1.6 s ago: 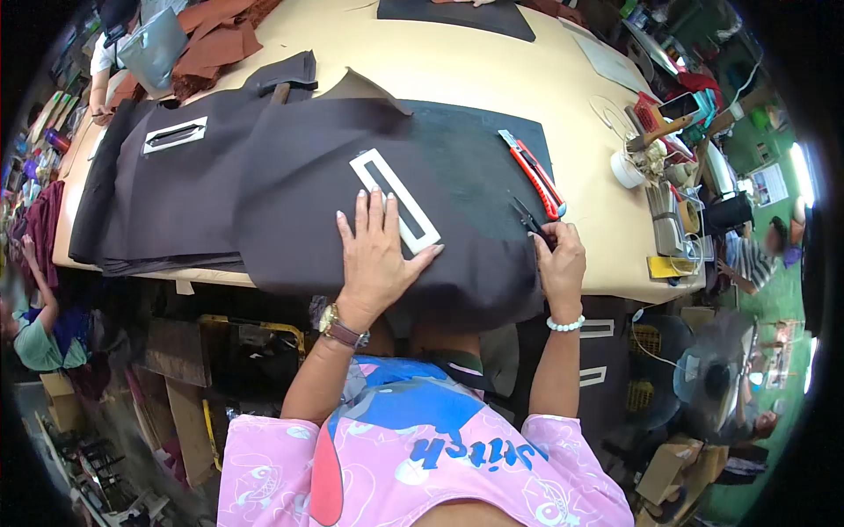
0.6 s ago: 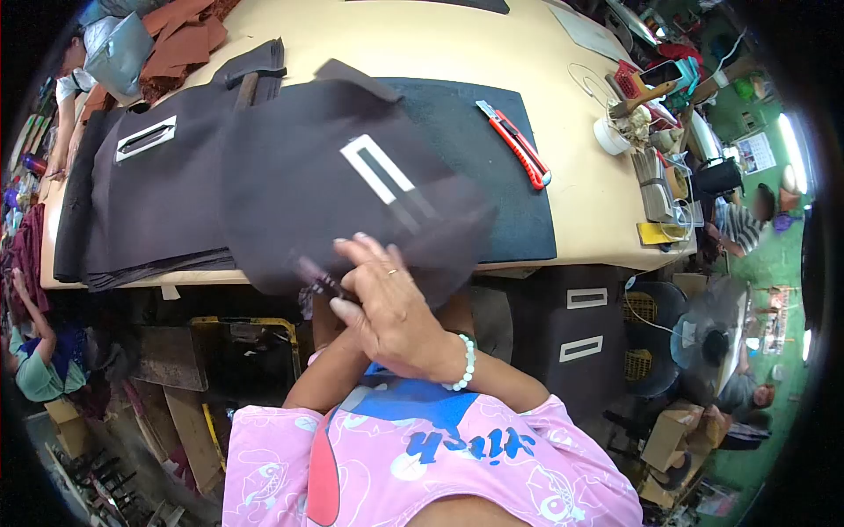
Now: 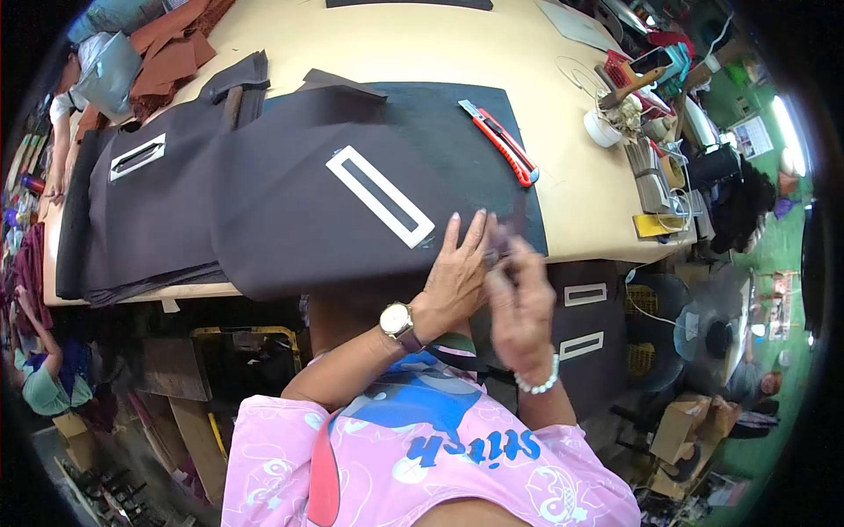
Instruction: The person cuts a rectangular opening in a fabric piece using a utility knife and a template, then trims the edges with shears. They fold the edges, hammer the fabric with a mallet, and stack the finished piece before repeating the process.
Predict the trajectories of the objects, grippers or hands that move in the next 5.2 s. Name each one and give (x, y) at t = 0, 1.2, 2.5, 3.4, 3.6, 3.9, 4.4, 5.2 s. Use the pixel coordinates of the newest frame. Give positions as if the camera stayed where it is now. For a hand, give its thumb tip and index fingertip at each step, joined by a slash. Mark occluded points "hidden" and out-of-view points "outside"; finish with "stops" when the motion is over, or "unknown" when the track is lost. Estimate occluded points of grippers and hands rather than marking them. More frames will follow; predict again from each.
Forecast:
dark brown fabric piece with white rectangular frame: (350, 198) (398, 228) (329, 199) (329, 199) (329, 199) (329, 199) (329, 199) (367, 222)
red utility knife: (501, 144) (501, 144) (393, 166) (369, 158) (355, 144) (371, 156) (417, 204) (491, 136)
small black thread snips: (498, 250) (508, 209) stops
left hand: (499, 277)/(499, 246) (374, 218)/(355, 184) unknown
right hand: (493, 273)/(497, 243) (319, 82)/(330, 71) (402, 181)/(402, 155) (391, 175)/(375, 157) (371, 149)/(374, 148) (388, 164)/(387, 160) (454, 222)/(428, 199) (513, 146)/(524, 140)

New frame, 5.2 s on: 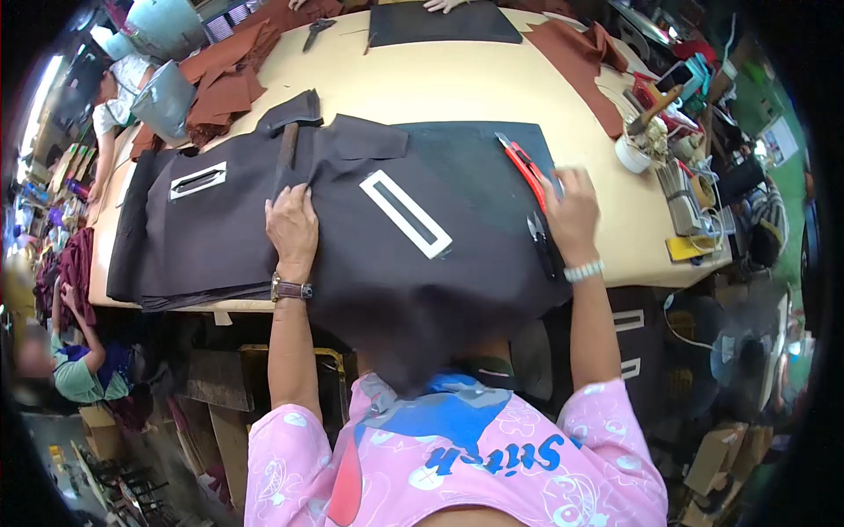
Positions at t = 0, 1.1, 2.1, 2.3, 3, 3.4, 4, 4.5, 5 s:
dark brown fabric piece with white rectangular frame: (415, 250) (387, 254) (388, 259) (381, 262) (394, 258) (418, 256) (429, 250) (416, 247) (422, 282)
small black thread snips: (542, 245) (456, 261) (451, 255) (451, 254) (459, 261) (456, 275) (468, 270) (464, 269) (485, 266)
left hand: (308, 191)/(303, 184) (386, 211)/(395, 218) (409, 221)/(406, 218) (408, 222)/(410, 223) (416, 226)/(418, 222) (427, 240)/(428, 243) (435, 231)/(435, 229) (439, 249)/(443, 235) (419, 248)/(424, 230)
right hand: (545, 180)/(555, 173) (445, 236)/(436, 226) (447, 240)/(450, 243) (446, 238)/(452, 241) (457, 246)/(460, 252) (466, 259)/(462, 269) (479, 262)/(477, 265) (467, 252)/(456, 238) (442, 195)/(438, 198)

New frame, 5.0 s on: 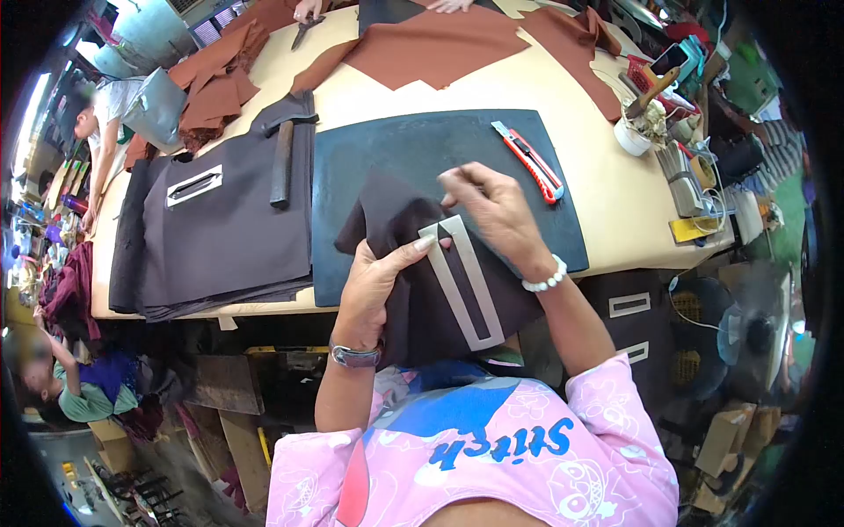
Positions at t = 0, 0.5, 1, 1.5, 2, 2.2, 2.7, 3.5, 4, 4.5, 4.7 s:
dark brown fabric piece with white rectangular frame: (435, 277) (391, 284) (378, 316) (291, 315) (396, 250) (385, 263) (383, 264) (394, 244) (408, 238) (423, 250) (411, 253)
small black thread snips: (494, 256) (511, 253) (472, 248) (468, 251) (464, 253) (465, 248) (461, 251) (472, 253) (519, 237) (558, 233) (558, 233)
left hand: (427, 241)/(431, 222) (302, 239)/(252, 215) (342, 317)/(343, 299) (294, 229)/(293, 234) (417, 201)/(421, 198) (429, 219)/(432, 216) (427, 219)/(431, 219) (443, 214)/(450, 222) (444, 213)/(446, 206) (447, 222)/(450, 211) (444, 224)/(447, 213)
right hand: (447, 186)/(443, 189) (496, 258)/(499, 253) (482, 254)/(475, 237) (498, 208)/(487, 204) (466, 236)/(459, 240) (465, 232)/(462, 232) (459, 239)/(461, 239) (482, 235)/(482, 242) (520, 233)/(525, 224) (473, 234)/(471, 218) (467, 229)/(465, 218)

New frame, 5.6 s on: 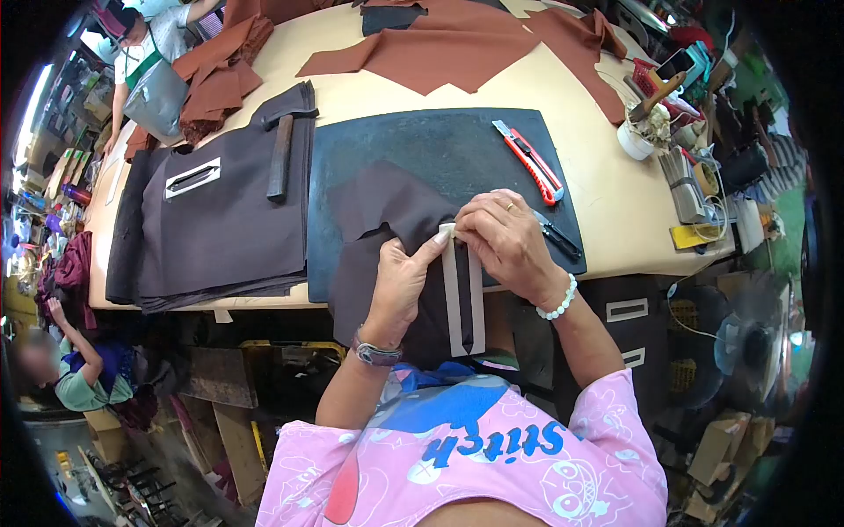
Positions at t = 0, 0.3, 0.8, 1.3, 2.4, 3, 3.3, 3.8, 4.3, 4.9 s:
dark brown fabric piece with white rectangular frame: (409, 261) (412, 266) (382, 247) (382, 274) (407, 293) (386, 289) (377, 291) (370, 300) (321, 189) (417, 179)
left hand: (443, 233)/(441, 238) (444, 236)/(445, 238) (410, 206)/(412, 195) (431, 316)/(439, 312) (420, 263)/(426, 255) (380, 263)/(376, 255) (371, 265)/(357, 251) (362, 268)/(347, 253) (393, 242)/(354, 214) (443, 248)/(443, 241)
right hand: (462, 235)/(470, 228) (452, 223)/(460, 221) (443, 256)/(454, 220) (470, 247)/(457, 217) (469, 250)/(470, 217) (437, 251)/(441, 203) (386, 250)/(381, 202) (376, 260)/(361, 211) (413, 107)/(406, 108) (566, 185)/(572, 161)

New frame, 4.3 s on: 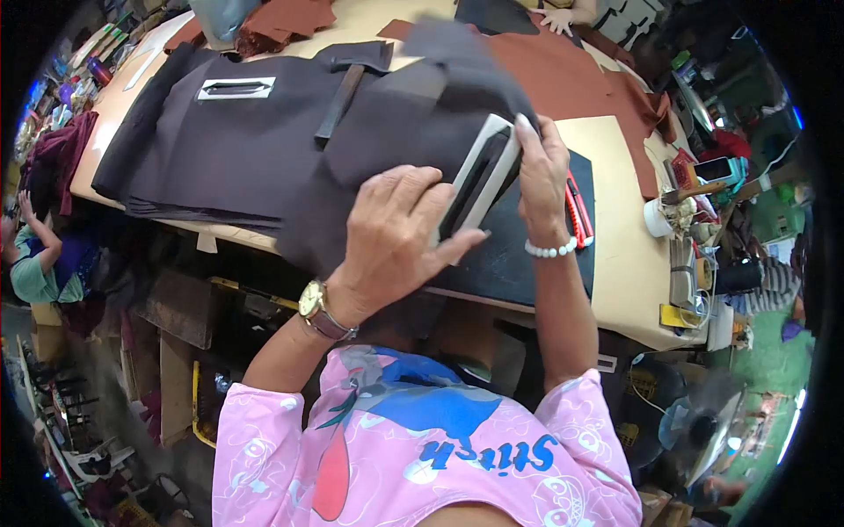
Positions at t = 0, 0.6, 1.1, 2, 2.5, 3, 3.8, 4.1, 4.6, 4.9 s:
dark brown fabric piece with white rectangular frame: (409, 152) (491, 181) (485, 196) (480, 198) (470, 202) (457, 207) (463, 193) (467, 196) (485, 188) (470, 197)
left hand: (470, 232)/(448, 191) (486, 253)/(491, 247) (499, 260)/(488, 242) (484, 260)/(486, 251) (433, 259)/(431, 250) (408, 261)/(403, 246) (416, 216)/(409, 198) (457, 166)/(458, 118) (496, 180)/(496, 125) (490, 167)/(486, 142)
right hand: (522, 117)/(511, 114) (611, 238)/(623, 221) (523, 267)/(524, 249) (497, 252)/(508, 225) (470, 254)/(482, 214) (468, 252)/(482, 211) (510, 170)/(519, 149) (476, 155)/(480, 127) (567, 105)/(559, 89) (570, 216)/(564, 202)

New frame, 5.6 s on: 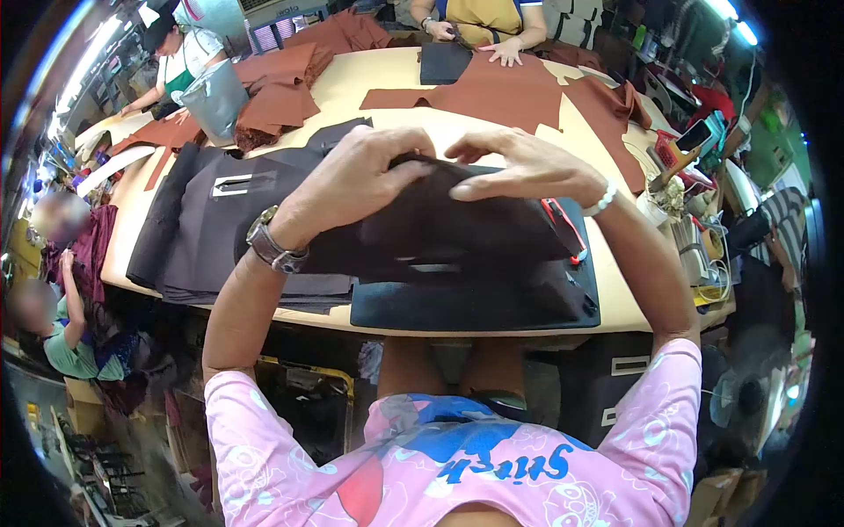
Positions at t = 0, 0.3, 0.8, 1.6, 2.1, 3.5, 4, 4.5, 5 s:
dark brown fabric piece with white rectangular frame: (429, 231) (362, 224) (306, 158) (255, 177) (267, 216) stops
left hand: (422, 167)/(419, 154) (299, 150)/(306, 130) (220, 79)/(221, 80) (179, 220)/(162, 204) (200, 259)/(184, 249) (237, 182)/(244, 174) (237, 179)/(240, 177) (240, 177)/(240, 177) (282, 170)/(272, 160)
right hand: (468, 198)/(464, 167) (521, 163)/(518, 154) (401, 48)/(396, 55) (335, 188)/(333, 166) (330, 237)/(330, 215) (321, 247)/(321, 229) (321, 246)/(322, 229) (320, 246)/(320, 229) (357, 215)/(361, 182)

